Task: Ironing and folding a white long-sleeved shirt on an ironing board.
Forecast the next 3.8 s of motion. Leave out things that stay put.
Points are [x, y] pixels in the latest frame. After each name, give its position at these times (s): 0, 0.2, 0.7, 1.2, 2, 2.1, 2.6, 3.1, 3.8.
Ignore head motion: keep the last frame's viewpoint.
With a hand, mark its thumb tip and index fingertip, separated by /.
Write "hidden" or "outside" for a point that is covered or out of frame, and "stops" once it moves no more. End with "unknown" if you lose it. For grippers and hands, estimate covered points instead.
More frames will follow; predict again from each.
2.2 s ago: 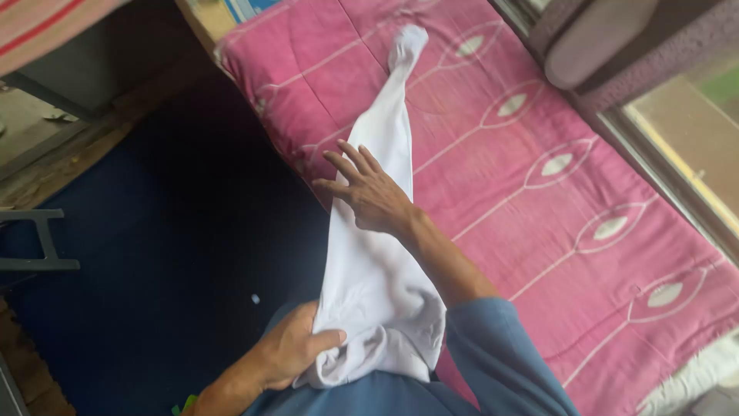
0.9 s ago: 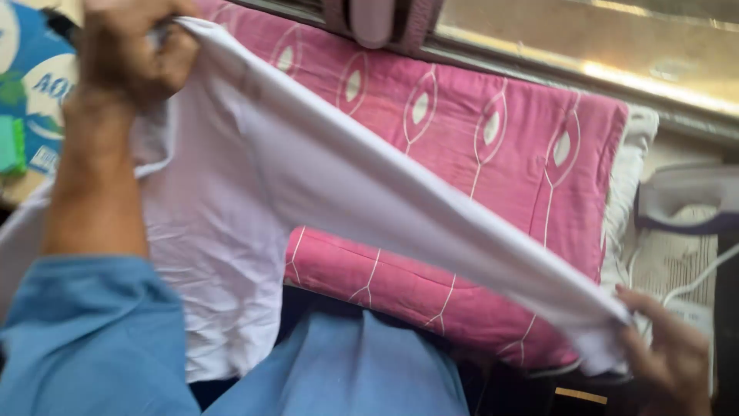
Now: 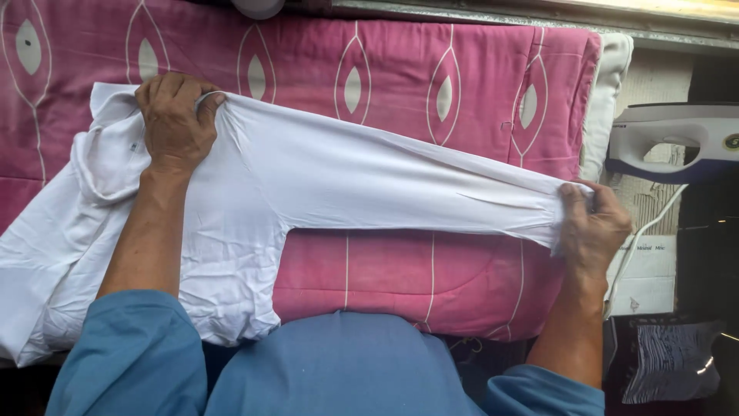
white long-sleeved shirt: [225, 214] [228, 207] [244, 217] [196, 206] [179, 230] [180, 227] [219, 242] stops
white and purple iron: [681, 141] [681, 141] [681, 141] [681, 141] [681, 141] [681, 141] [580, 132] [278, 211] [321, 211]
left hand: [224, 88]/[211, 90] [221, 83]/[211, 75] [283, 146]/[264, 115] [320, 170]/[278, 114] [305, 171]/[267, 111] [306, 172]/[269, 111] [265, 148]/[255, 108] [257, 139]/[260, 101] [240, 127]/[247, 95]
right hand: [568, 182]/[578, 179] [517, 185]/[534, 172] [482, 175]/[495, 153] [452, 183]/[491, 146] [658, 172]/[716, 181] [647, 163]/[697, 169] [568, 131]/[593, 118] [312, 222]/[345, 199] [334, 215]/[378, 202]

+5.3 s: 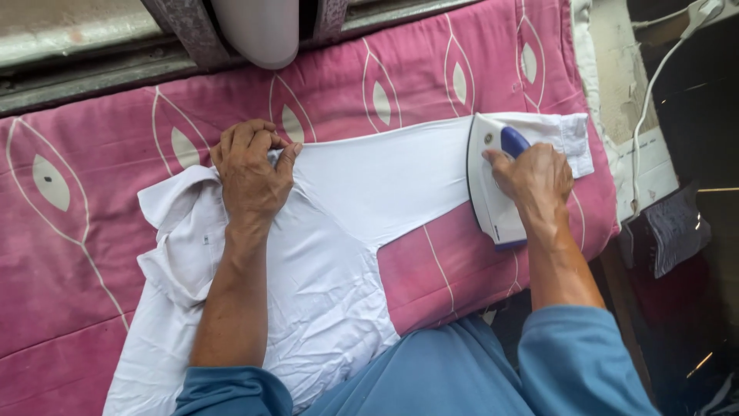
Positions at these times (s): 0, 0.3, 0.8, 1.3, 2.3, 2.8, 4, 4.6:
white long-sleeved shirt: [306, 248] [309, 249] [312, 248] [310, 256] [320, 261] [316, 263] [317, 267] [295, 282]
white and purple iron: [503, 176] [534, 164] [536, 182] [478, 177] [518, 146] [460, 200] [483, 146] [466, 123]
left hand: [304, 144]/[285, 153] [305, 145]/[287, 153] [306, 145]/[288, 153] [307, 151]/[289, 156] [306, 151]/[293, 157] [305, 156]/[293, 161] [309, 151]/[294, 152] [272, 158]/[261, 164]
right hand: [487, 153]/[525, 166] [523, 142]/[561, 147] [530, 153]/[559, 163] [462, 190]/[492, 167] [496, 144]/[531, 134] [443, 197]/[478, 186] [482, 157]/[492, 127] [456, 133]/[474, 101]

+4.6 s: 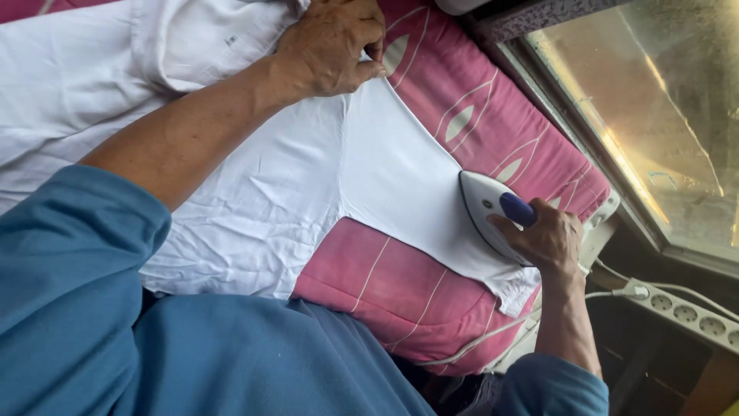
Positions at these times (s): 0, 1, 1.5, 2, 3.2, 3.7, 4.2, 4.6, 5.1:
white long-sleeved shirt: [271, 168] [276, 164] [298, 143] [292, 140] [308, 120] [278, 89] [273, 89] [250, 92] [221, 106]
white and purple iron: [508, 220] [453, 169] [558, 276] [533, 283] [561, 292] hidden hidden hidden hidden
left hand: [384, 71]/[372, 63] [374, 65]/[366, 46] [398, 55]/[387, 41] [395, 45]/[383, 31] [405, 20]/outside [160, 22]/outside outside outside unknown
right hand: [491, 218]/[523, 214] [420, 156]/[456, 174] [513, 232]/[523, 254] [465, 253]/[494, 256] [551, 252]/[562, 272] unknown

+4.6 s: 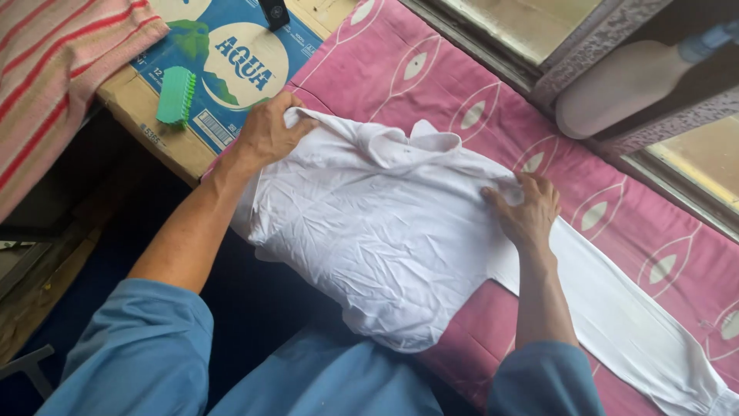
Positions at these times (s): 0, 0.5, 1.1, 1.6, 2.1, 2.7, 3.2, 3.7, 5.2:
white long-sleeved shirt: [387, 225] [388, 217] [268, 316] [320, 252] [495, 273] [486, 235] [475, 239] [475, 245] [462, 248]
left hand: [309, 123]/[298, 113] [161, 73]/[170, 59] [24, 148]/[27, 145] unknown
right hand: [490, 192]/[520, 177] [626, 283]/[636, 271] outside outside outside outside [623, 258]/[674, 260] [710, 248]/[721, 254] [376, 259]/[425, 234]

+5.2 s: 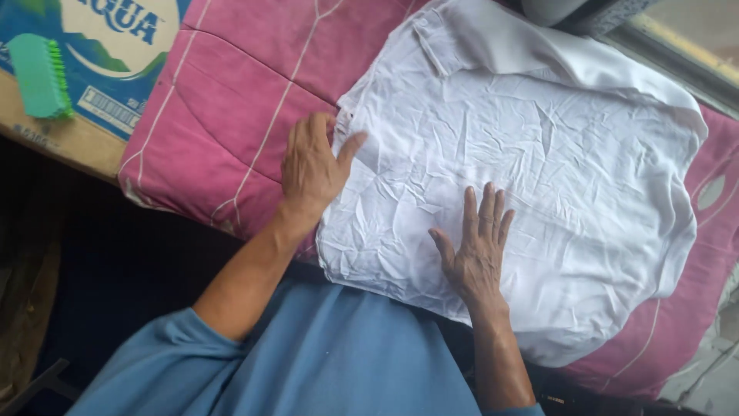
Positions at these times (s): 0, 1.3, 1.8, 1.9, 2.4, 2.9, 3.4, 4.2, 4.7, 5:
white long-sleeved shirt: [508, 185] [503, 185] [487, 170] [499, 180] [508, 175] [490, 182] [501, 173] [501, 173] [496, 157] [497, 158]
white and purple iron: outside outside outside outside outside outside outside [557, 161] [428, 85] [479, 108]
left hand: [365, 129]/[334, 122] [448, 172]/[419, 120] [450, 63]/[438, 32] [431, 33]/outside [516, 70]/[486, 44] [479, 27]/outside [481, 143]/[455, 96] [424, 159]/[385, 115] [361, 91]/[352, 81] [375, 99]/[360, 102]
right hand: [434, 228]/[473, 188] [594, 236]/[648, 229] [607, 130]/[656, 102] [663, 124]/[718, 108] [648, 121]/[681, 84] [681, 175]/[723, 163] outside [529, 167]/[564, 153] [423, 102]/[459, 80] [466, 126]/[500, 106]

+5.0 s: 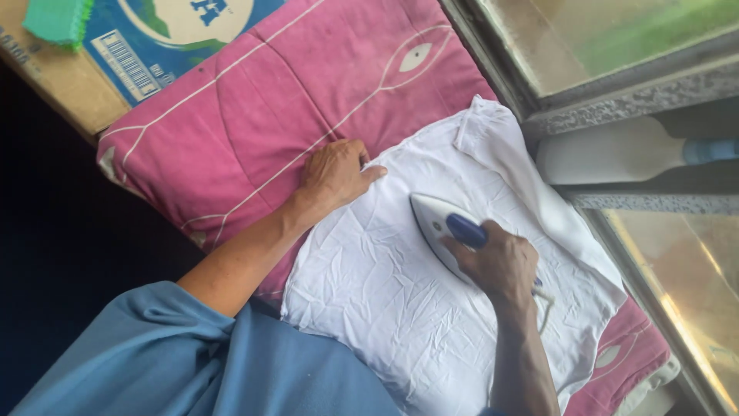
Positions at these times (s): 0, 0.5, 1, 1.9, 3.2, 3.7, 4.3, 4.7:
white long-sleeved shirt: [450, 272] [452, 252] [456, 267] [459, 281] stops
white and purple iron: [464, 240] [477, 173] [451, 207] [530, 215] [529, 312] [415, 215] [482, 199] [500, 200]
left hand: [376, 175]/[362, 168] [375, 164]/[359, 164] [370, 158]/[356, 162] [417, 149]/[413, 137] [478, 169]/[489, 143] [483, 135]/[475, 137] [429, 44]/[449, 84] [459, 167]/[445, 197]
right hand: [443, 242]/[476, 239] [455, 175]/[488, 177] [431, 198]/[463, 200] [509, 189]/[530, 202] [498, 307]/[523, 306] [382, 212]/[411, 215] [445, 183]/[476, 197] [472, 188]/[495, 201]

